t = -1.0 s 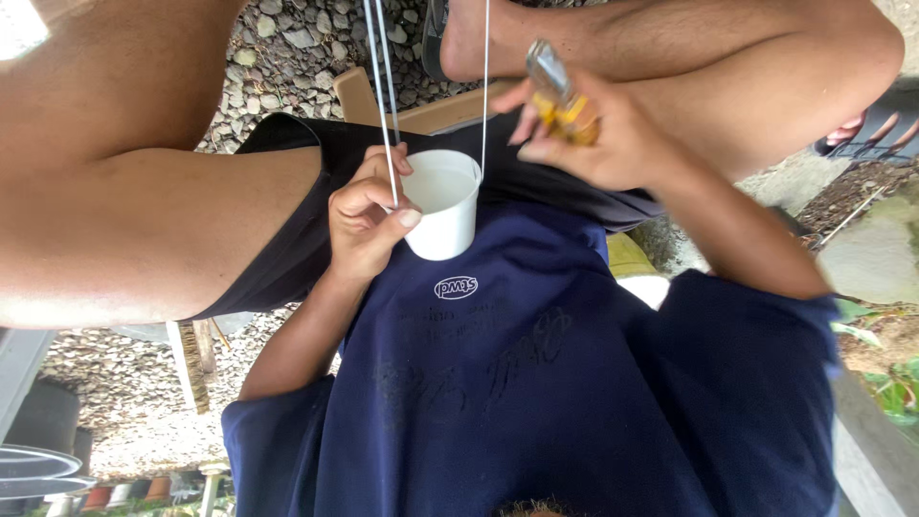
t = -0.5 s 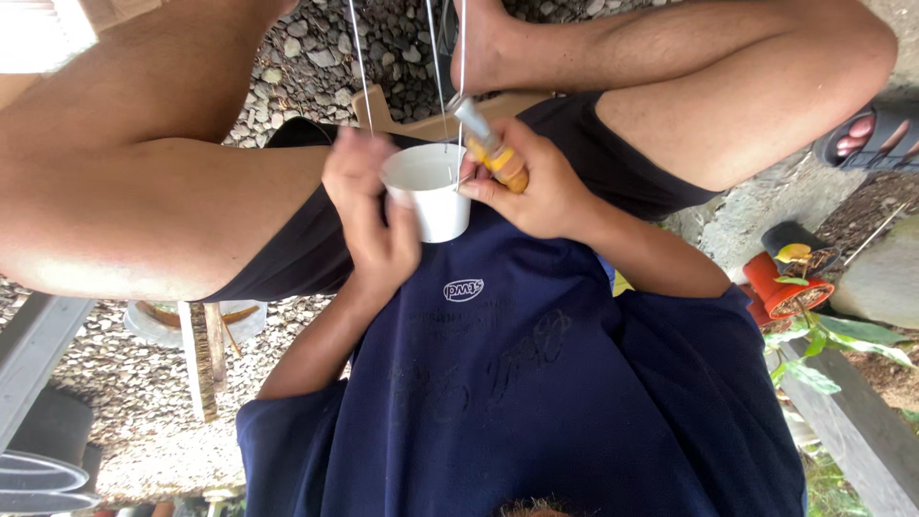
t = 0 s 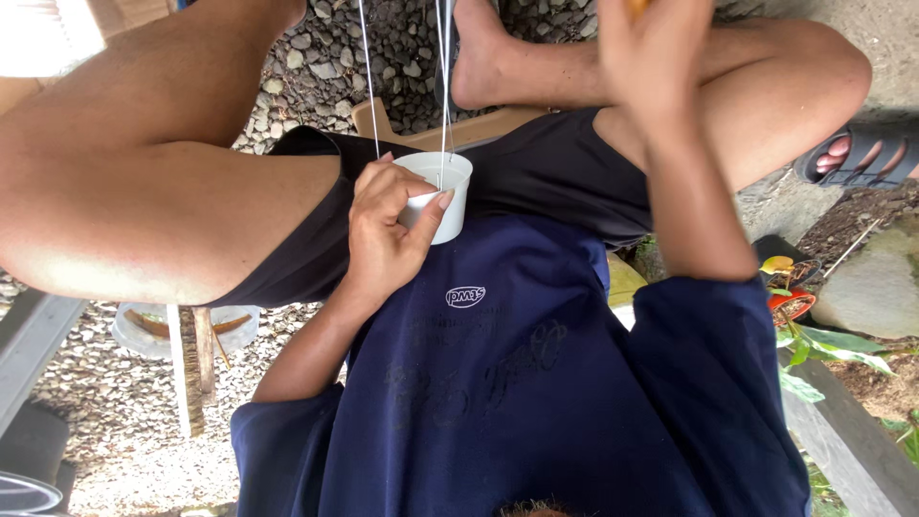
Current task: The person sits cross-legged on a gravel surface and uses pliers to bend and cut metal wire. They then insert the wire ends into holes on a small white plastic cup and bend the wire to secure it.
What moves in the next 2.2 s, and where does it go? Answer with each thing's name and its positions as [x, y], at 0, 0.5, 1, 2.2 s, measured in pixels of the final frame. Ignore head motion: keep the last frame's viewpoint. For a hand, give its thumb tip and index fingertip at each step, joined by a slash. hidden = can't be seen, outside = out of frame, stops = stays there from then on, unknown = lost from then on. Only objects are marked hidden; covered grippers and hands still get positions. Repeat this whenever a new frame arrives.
left hand: [446, 198]/[431, 200] [442, 198]/[426, 174] [441, 165]/[441, 144] [443, 152]/[435, 162]

